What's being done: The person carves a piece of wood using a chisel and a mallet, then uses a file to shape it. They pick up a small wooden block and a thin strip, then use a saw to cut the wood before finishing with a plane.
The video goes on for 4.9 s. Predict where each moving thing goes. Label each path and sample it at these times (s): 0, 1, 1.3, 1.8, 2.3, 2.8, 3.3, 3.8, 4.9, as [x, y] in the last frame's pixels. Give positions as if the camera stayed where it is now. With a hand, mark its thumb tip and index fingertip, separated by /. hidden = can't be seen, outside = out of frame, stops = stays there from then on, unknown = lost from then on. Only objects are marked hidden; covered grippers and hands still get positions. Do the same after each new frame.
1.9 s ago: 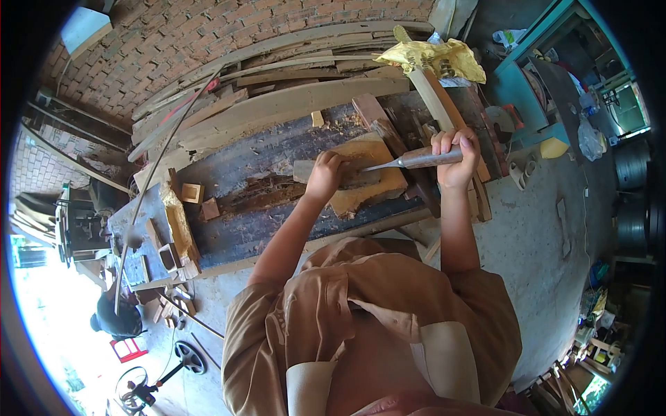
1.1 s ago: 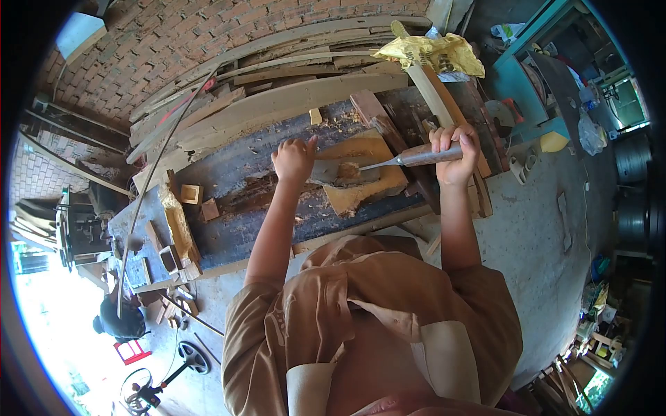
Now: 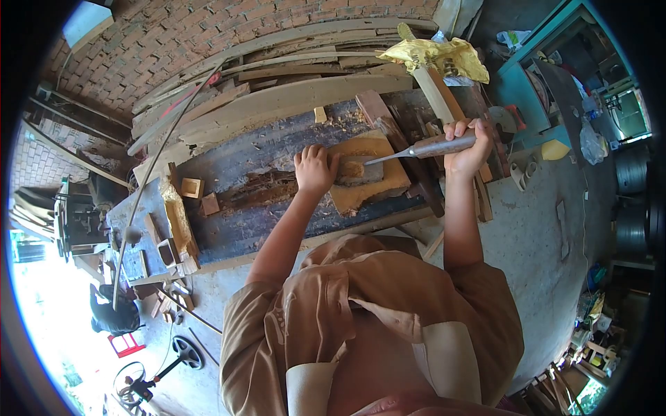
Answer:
wood-handled chisel: [427, 149] [427, 111] [434, 122] [430, 119] [415, 113] [413, 151] [419, 154] [408, 123] [415, 121]
dark wooden mallet: [411, 166] [411, 166] [415, 167] [407, 157] [487, 114] [564, 156] [536, 148] [506, 138] [513, 132]
grey wooden piece with carved hole: [343, 170] [319, 163] stops
left hand: [336, 156]/[324, 153] [436, 131]/[436, 105] [439, 136]/[433, 114] [440, 132]/[436, 109] [429, 123]/[424, 104] [422, 161]/[427, 143] [425, 167]/[430, 145] [419, 136]/[415, 117] [425, 138]/[424, 120]
right hand: [480, 123]/[473, 127] [422, 124]/[430, 92] [414, 169]/[421, 160] [406, 174]/[420, 165] [469, 147]/[478, 141] [530, 182]/[540, 171] [498, 177]/[506, 171] [474, 175]/[485, 164] [494, 180]/[505, 161]

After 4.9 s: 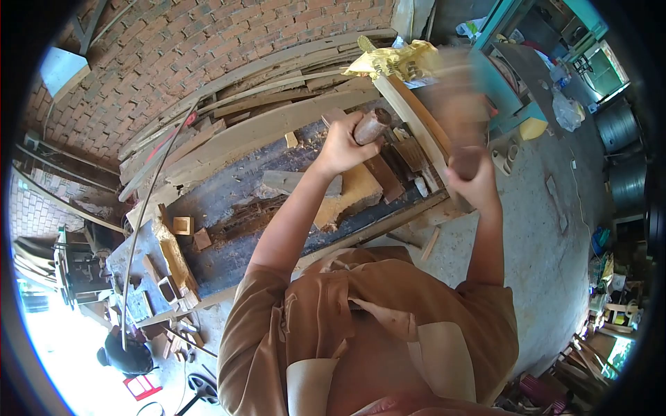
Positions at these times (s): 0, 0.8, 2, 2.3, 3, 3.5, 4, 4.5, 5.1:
wood-handled chisel: [366, 129] [379, 137] [361, 139] [361, 136] [362, 154] [373, 160] [390, 154] [387, 153] [381, 151]
dark wooden mallet: [463, 116] [496, 128] [387, 165] stops
grey wooden piece with carved hole: [293, 183] [293, 183] [293, 183] [293, 183] [293, 183] [295, 189] [314, 185] stops
left hand: [378, 142]/[375, 127] [387, 151]/[385, 135] [378, 151]/[374, 132] [376, 149]/[374, 129] [326, 189]/[321, 151] [309, 204]/[306, 169] [332, 202]/[323, 171] stops
right hand: [451, 167]/[460, 146] [457, 172]/[462, 155] [386, 174]/[398, 164] [382, 166]/[392, 159] [404, 117]/[387, 118] [424, 127]/[413, 129] [450, 118]/[439, 121] [443, 113]/[434, 119] [425, 112]/[409, 115]

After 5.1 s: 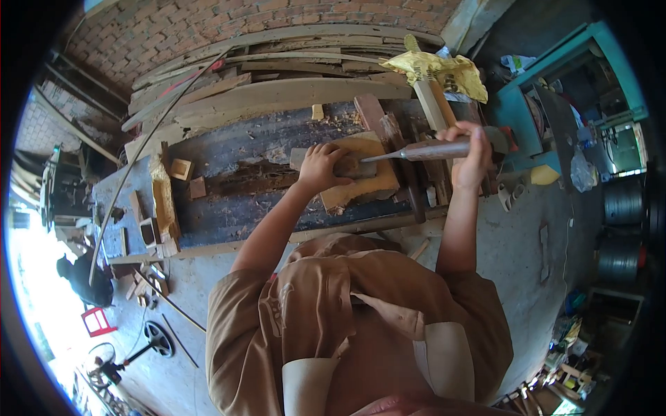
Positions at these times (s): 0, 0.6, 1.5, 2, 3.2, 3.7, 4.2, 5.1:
wood-handled chisel: [425, 152] [457, 172] [422, 171] [422, 173] [422, 173] hidden hidden hidden
grey wooden piece with carved hole: [335, 163] [346, 164] [348, 164] [350, 162] [350, 163] [344, 163] [286, 173] [198, 223]
thin metal saw blade: hidden hidden hidden hidden [457, 165] [484, 167] [372, 126] [316, 131]
left hand: [349, 183]/[347, 149] [351, 182]/[347, 149] [348, 182]/[346, 149] [351, 180]/[347, 147] [353, 181]/[347, 147] [347, 185]/[347, 146] [305, 185]/[281, 160] [212, 218]/[191, 226]
right hand: [475, 129]/[459, 126] [487, 184]/[479, 186] [418, 182]/[425, 179] [423, 188]/[425, 185] [462, 195]/[459, 200] [454, 188]/[451, 194] [380, 168]/[384, 161] [349, 160]/[358, 168]

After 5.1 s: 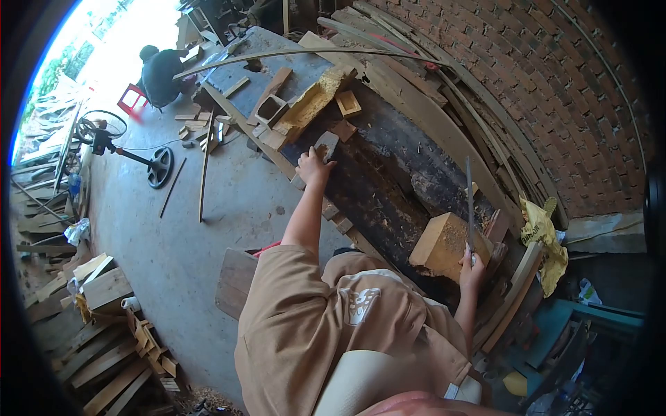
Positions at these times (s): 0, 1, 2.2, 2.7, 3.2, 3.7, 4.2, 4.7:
thin metal saw blade: [470, 208] [473, 205] [481, 224] [482, 225] [486, 213] [483, 227] [517, 265] [496, 313]
flat wooden strip: hidden hidden [283, 116] [283, 116] [271, 99] [305, 83] [464, 210] [449, 250]
small square wooden cup: [271, 110] [271, 110] [262, 93] stops
left hand: [334, 164]/[311, 148] [277, 145]/[281, 149] [258, 98]/[258, 105] [256, 127]/[253, 139] [240, 108]/[240, 113] [253, 116]/[263, 114] [420, 188]/[418, 190] [429, 214]/[427, 218]
right hand: [467, 250]/[463, 259] [468, 246]/[468, 252] [468, 250]/[472, 256] [469, 251]/[474, 255] [468, 250]/[473, 254] [470, 246]/[471, 253] [483, 297]/[477, 290] [462, 336]/[458, 329]

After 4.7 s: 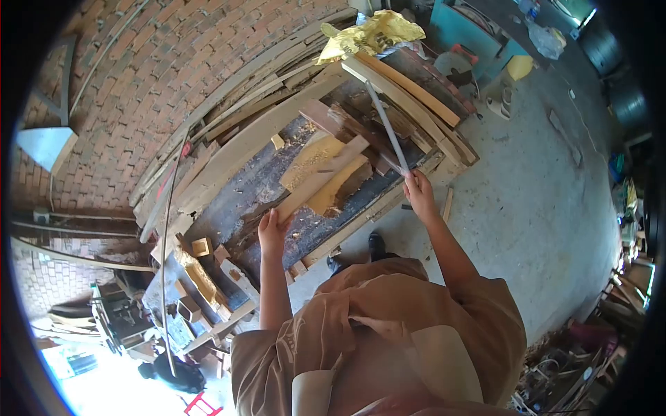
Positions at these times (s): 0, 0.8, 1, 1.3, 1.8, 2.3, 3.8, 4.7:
thin metal saw blade: [388, 130] [357, 131] [347, 130] [344, 131] [348, 134] [340, 129] [371, 151] [357, 141]
flat wooden strip: [321, 179] [309, 188] stops
left hand: [272, 210]/[279, 209] [355, 150]/[340, 134] stops
right hand: [408, 174]/[402, 176] [377, 151]/[384, 157] [370, 150]/[377, 156] [368, 153]/[375, 158] [365, 153]/[372, 159] [365, 154]/[372, 160] [403, 183]/[407, 189] [384, 167]/[389, 170]

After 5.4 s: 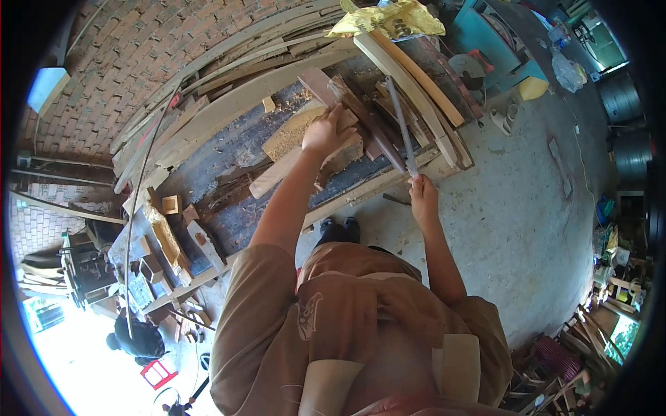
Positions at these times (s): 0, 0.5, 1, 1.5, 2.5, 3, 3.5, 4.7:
thin metal saw blade: [402, 127] [411, 130] [406, 125] [376, 121] [357, 102] [386, 103] [377, 101] [343, 99]
flat wooden strip: [297, 158] [328, 119] [301, 149] [296, 152] [302, 153] [328, 118] [315, 137] [300, 158]
left hand: [353, 129]/[341, 105] [282, 71]/[264, 78] [250, 144]/[244, 165] [346, 152]/[345, 125] [352, 129]/[340, 108] [335, 114]/[333, 107] [348, 114]/[333, 99] [351, 125]/[337, 113]
right hand: [416, 176]/[410, 183] [427, 181]/[421, 185] [421, 176]/[409, 176] [396, 171]/[389, 181] [378, 141]/[380, 146] [396, 145]/[388, 153] [394, 149]/[387, 153] [367, 134]/[373, 137]

